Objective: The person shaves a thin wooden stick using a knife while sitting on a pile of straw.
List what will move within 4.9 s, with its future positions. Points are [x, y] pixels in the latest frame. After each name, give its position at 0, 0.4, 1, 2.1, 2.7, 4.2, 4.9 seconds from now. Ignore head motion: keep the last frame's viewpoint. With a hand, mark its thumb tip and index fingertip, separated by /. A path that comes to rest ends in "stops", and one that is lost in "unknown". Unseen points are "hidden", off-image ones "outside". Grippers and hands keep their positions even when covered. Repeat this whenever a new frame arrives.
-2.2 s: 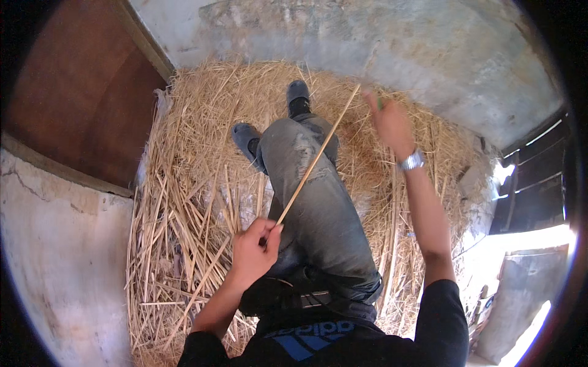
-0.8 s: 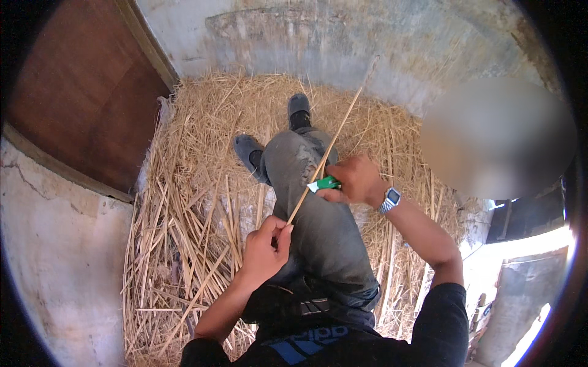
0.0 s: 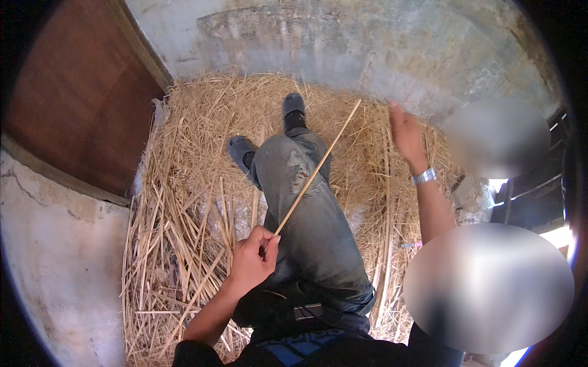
thin wooden stick: [279, 229] [288, 216] [284, 217] [281, 220] [284, 220] [270, 229] [277, 220]
green utility knife: [326, 178] [329, 173] [325, 171] [335, 172] [343, 145] [349, 129] [364, 111]
left hand: [277, 238]/[270, 240] [286, 225]/[278, 225] [280, 227]/[272, 229] [280, 230]/[277, 231] [284, 227]/[281, 227] [268, 238]/[266, 238] [273, 230]/[273, 235]
right hand: [390, 108]/[398, 133] [322, 180]/[346, 182] [329, 157]/[351, 158] [331, 176]/[347, 177] [335, 148]/[353, 154] [347, 124]/[370, 135] [340, 118]/[341, 127]

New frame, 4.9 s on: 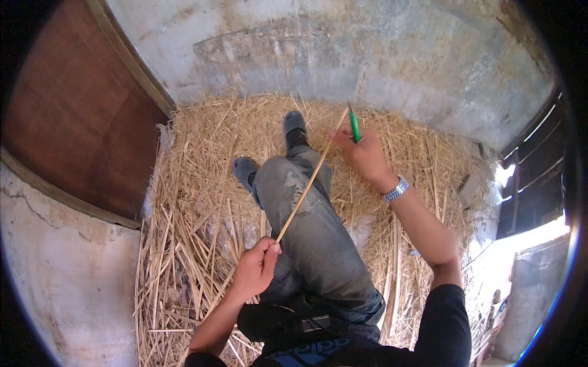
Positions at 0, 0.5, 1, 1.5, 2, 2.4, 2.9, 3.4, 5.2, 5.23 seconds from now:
thin wooden stick: [279, 239] [284, 227] [278, 240] [282, 232] [280, 234] [276, 242] [276, 238] [283, 232] [289, 214] [290, 211]
green utility knife: [354, 127] [321, 184] [382, 113] [320, 185] [354, 129] [396, 104] [333, 160] [355, 137] [331, 172] [331, 171]
left hand: [275, 248]/[276, 253] [280, 238]/[281, 244] [274, 249]/[275, 259] [278, 240]/[280, 250] [277, 243]/[277, 251] [272, 250]/[273, 255] [274, 248]/[273, 252] [278, 242]/[278, 246] [278, 240]/[277, 237] [278, 239]/[277, 236]
right hand: [331, 137]/[333, 144] [318, 187]/[342, 186] [370, 114]/[370, 132] [312, 193]/[326, 191] [342, 137]/[362, 149] [378, 105]/[394, 127] [334, 162]/[353, 169] [337, 143]/[339, 154] [326, 178]/[340, 174] [327, 174]/[342, 172]

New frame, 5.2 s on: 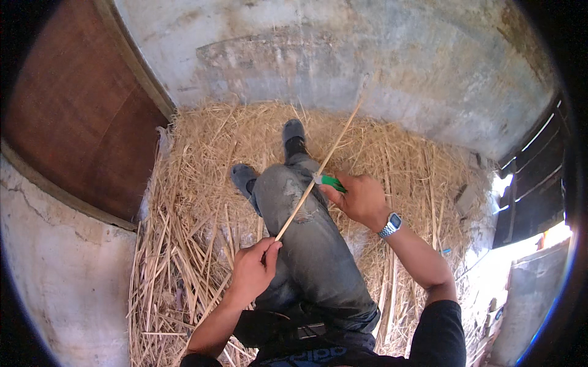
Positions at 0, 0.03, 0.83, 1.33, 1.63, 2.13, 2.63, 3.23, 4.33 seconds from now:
thin wooden stick: [288, 222] [290, 219] [287, 221] [288, 222] [284, 223] [286, 226] [289, 223] [280, 241] [286, 233]
green utility knife: [332, 182] [331, 180] [318, 204] [312, 211] [341, 160] [325, 180] [314, 209] [390, 129] [352, 185]
left hand: [277, 247]/[276, 244] [277, 246]/[276, 243] [270, 251]/[273, 255] [272, 251]/[276, 255] [269, 252]/[273, 256] [270, 255]/[273, 259] [272, 257]/[275, 258] [261, 275]/[264, 280] [268, 268]/[274, 276]
right hand: [326, 187]/[340, 184] [328, 183]/[342, 182] [311, 216]/[332, 206] [306, 225]/[328, 213] [327, 180]/[346, 178] [319, 188]/[339, 187] [306, 222]/[329, 215] [378, 133]/[390, 149] [337, 195]/[344, 192]

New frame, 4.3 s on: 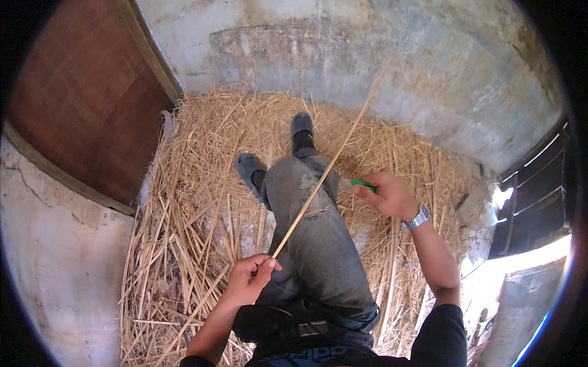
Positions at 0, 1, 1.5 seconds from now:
green utility knife: [362, 183] [349, 151] [382, 112]
left hand: [272, 263]/[277, 271] [276, 249]/[280, 256] [266, 260]/[269, 267]
right hand: [347, 193]/[353, 190] [335, 160]/[350, 166] [372, 116]/[381, 124]

